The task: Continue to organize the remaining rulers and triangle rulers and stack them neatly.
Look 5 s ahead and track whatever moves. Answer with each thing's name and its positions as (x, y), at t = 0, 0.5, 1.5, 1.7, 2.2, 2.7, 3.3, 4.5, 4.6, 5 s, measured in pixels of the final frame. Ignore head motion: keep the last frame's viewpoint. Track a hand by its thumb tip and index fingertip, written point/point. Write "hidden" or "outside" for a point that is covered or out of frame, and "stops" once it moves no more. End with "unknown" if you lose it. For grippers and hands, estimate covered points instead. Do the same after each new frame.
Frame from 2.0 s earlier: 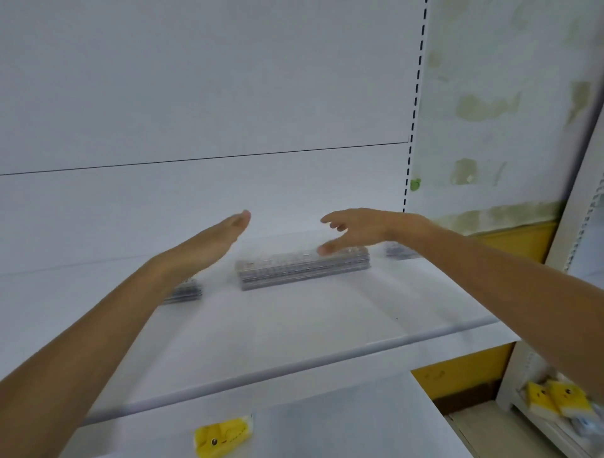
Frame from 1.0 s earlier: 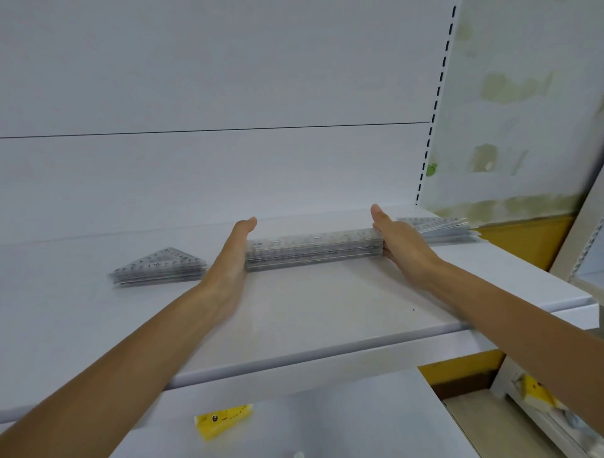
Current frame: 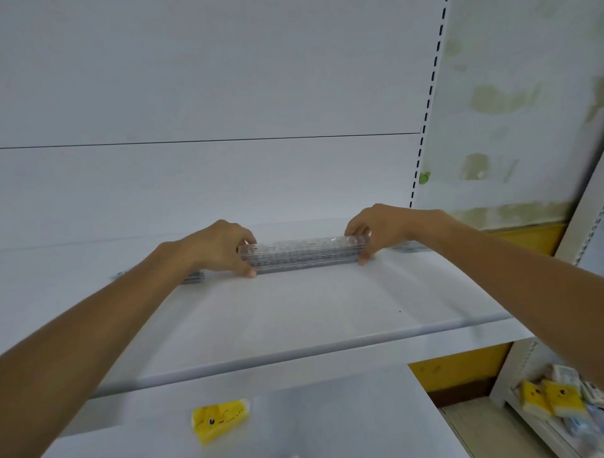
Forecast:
stack of clear triangle rulers: (413, 246) (413, 246) (413, 246) (413, 246) (430, 237) stops
left hand: (258, 274)/(255, 247) (258, 274)/(251, 247) (368, 218)/(346, 184) (422, 230)/(401, 196) (423, 246)/(405, 198) (424, 248)/(396, 218) (431, 246)/(402, 221) (411, 247)/(393, 233) (410, 247)/(393, 234) (407, 243)/(394, 243)
right hand: (358, 264)/(345, 237) (355, 265)/(352, 244) (406, 222)/(385, 190) (441, 238)/(414, 200) (443, 252)/(416, 216) (449, 249)/(428, 226) (453, 253)/(420, 219) (429, 253)/(393, 238) (429, 253)/(393, 238) (427, 253)/(387, 234)

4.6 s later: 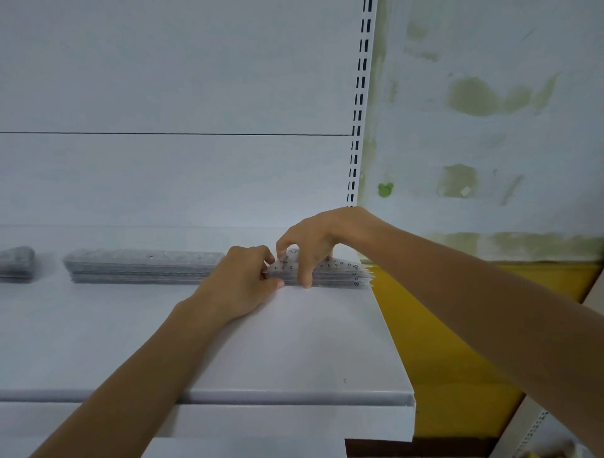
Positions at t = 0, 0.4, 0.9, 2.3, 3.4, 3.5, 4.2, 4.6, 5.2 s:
left hand: (283, 275)/(274, 255) (280, 269)/(270, 267) (290, 277)/(278, 261) (288, 264)/(274, 263) (285, 272)/(261, 277) (284, 271)/(260, 276) (283, 264)/(260, 280) (288, 270)/(278, 256) (283, 272)/(268, 269)
right hand: (303, 287)/(278, 260) (299, 285)/(271, 255) (341, 292)/(346, 262) (336, 285)/(356, 278) (298, 287)/(278, 252) (298, 287)/(280, 252) (300, 287)/(282, 252) (315, 279)/(313, 235) (359, 287)/(369, 282)

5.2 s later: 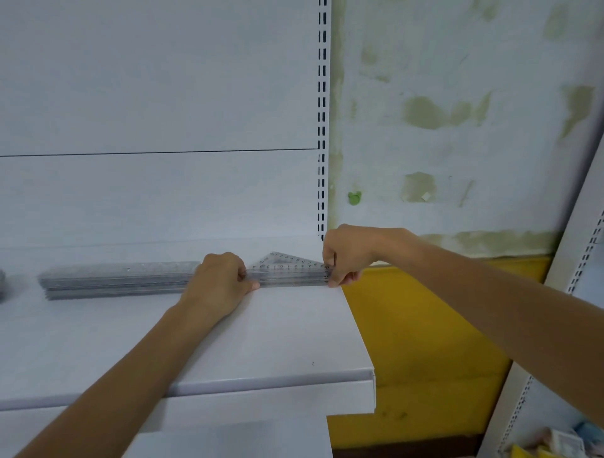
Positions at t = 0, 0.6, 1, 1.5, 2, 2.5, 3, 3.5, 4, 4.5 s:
left hand: (258, 276)/(243, 275) (252, 275)/(235, 283) (249, 274)/(233, 284) (253, 274)/(246, 254) (257, 271)/(248, 259) (257, 273)/(248, 254) (260, 275)/(250, 255) (260, 277)/(251, 251) (259, 279)/(252, 258) (258, 269)/(250, 245)
right hand: (329, 285)/(338, 280) (325, 283)/(333, 275) (300, 287)/(297, 254) (269, 287)/(249, 257) (271, 288)/(253, 259) (271, 290)/(267, 239) (297, 285)/(306, 267) (297, 285)/(311, 269) (328, 280)/(333, 271) (312, 284)/(311, 249)

